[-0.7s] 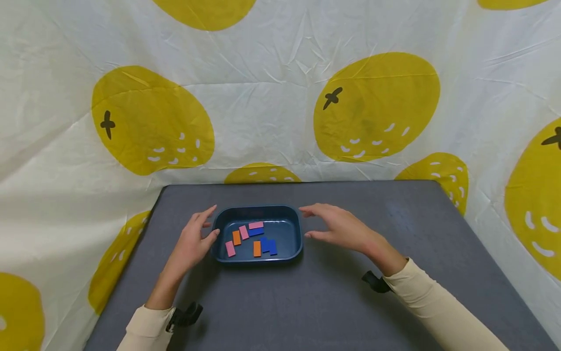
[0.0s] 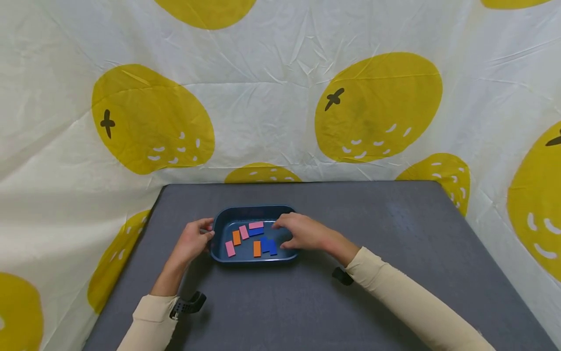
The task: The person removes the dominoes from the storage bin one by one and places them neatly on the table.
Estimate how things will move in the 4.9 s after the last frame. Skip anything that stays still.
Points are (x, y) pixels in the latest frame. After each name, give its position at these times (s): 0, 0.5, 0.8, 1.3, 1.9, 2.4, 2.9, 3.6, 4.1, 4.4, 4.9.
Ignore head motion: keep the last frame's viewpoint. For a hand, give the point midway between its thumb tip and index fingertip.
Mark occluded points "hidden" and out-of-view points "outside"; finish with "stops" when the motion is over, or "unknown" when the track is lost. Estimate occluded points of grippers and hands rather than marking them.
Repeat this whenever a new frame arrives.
blue domino: (273, 248) (272, 248) (273, 248) (274, 244) (286, 232) (300, 224) (311, 227) (311, 234) stops
right hand: (281, 238) (274, 248) (275, 249) (278, 244) (291, 233) (306, 227) (316, 229) (316, 235) (315, 234) (310, 226) (295, 225)

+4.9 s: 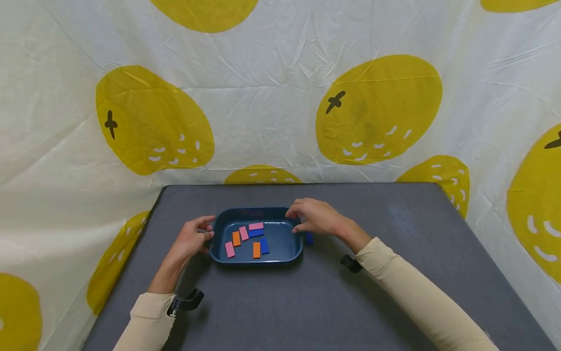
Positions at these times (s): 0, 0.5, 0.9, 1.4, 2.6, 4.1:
blue domino: (264, 247) (264, 247) (264, 247) (264, 246) (267, 245) (296, 227)
right hand: (295, 227) (281, 233) (272, 240) (267, 246) (269, 247) (300, 229)

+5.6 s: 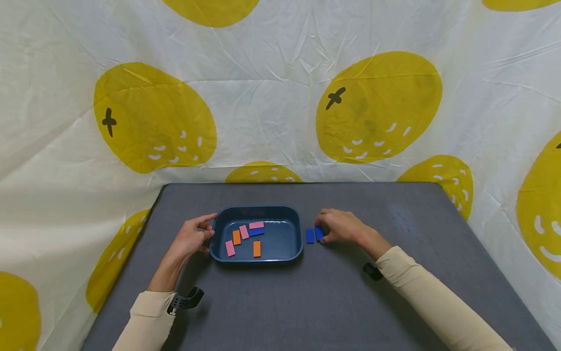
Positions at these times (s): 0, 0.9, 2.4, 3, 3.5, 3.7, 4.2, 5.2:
right hand: (325, 236) (325, 239) (299, 218) (285, 222) (271, 232) (269, 234) (267, 236) (265, 242)

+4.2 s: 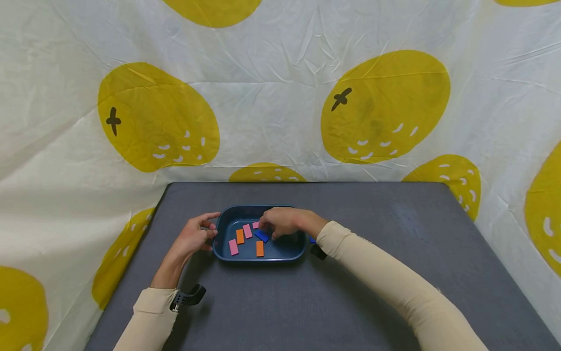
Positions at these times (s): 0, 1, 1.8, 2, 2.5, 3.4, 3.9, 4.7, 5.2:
blue domino: (261, 235) (263, 237) (264, 240) (267, 239) (273, 236) (289, 230) (299, 226) (310, 227) (321, 228)
right hand: (271, 236) (268, 242) (269, 245) (271, 243) (273, 239) (291, 233) (302, 229) (313, 230) (324, 230)

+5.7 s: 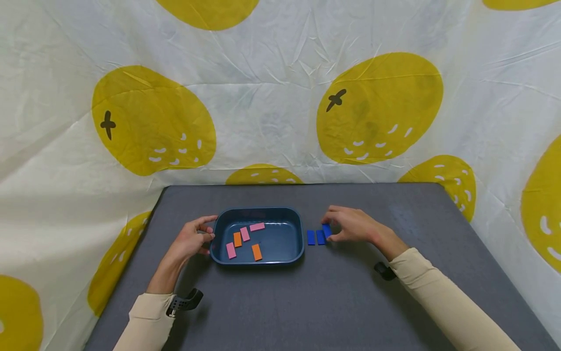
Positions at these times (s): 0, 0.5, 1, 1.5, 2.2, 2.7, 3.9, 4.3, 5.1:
right hand: (331, 233) (334, 237) (334, 239) (334, 239) (315, 229) (296, 235) (271, 248) (265, 252) (261, 249)

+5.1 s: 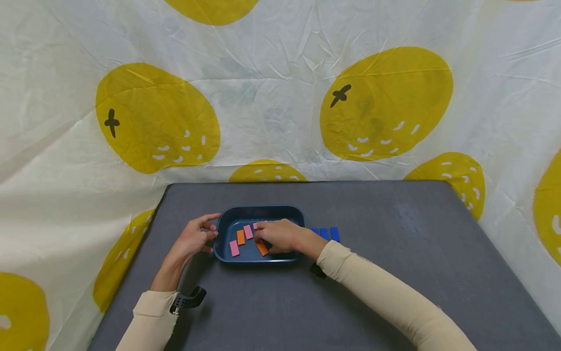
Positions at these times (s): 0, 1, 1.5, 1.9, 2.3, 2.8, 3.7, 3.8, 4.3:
orange domino: (262, 247) (274, 247) (286, 240) (293, 233) (301, 230) (312, 228) (335, 229) (337, 230) (343, 231)
right hand: (265, 249) (277, 249) (289, 243) (297, 237) (306, 233) (317, 230) (341, 232) (342, 232) (348, 233)

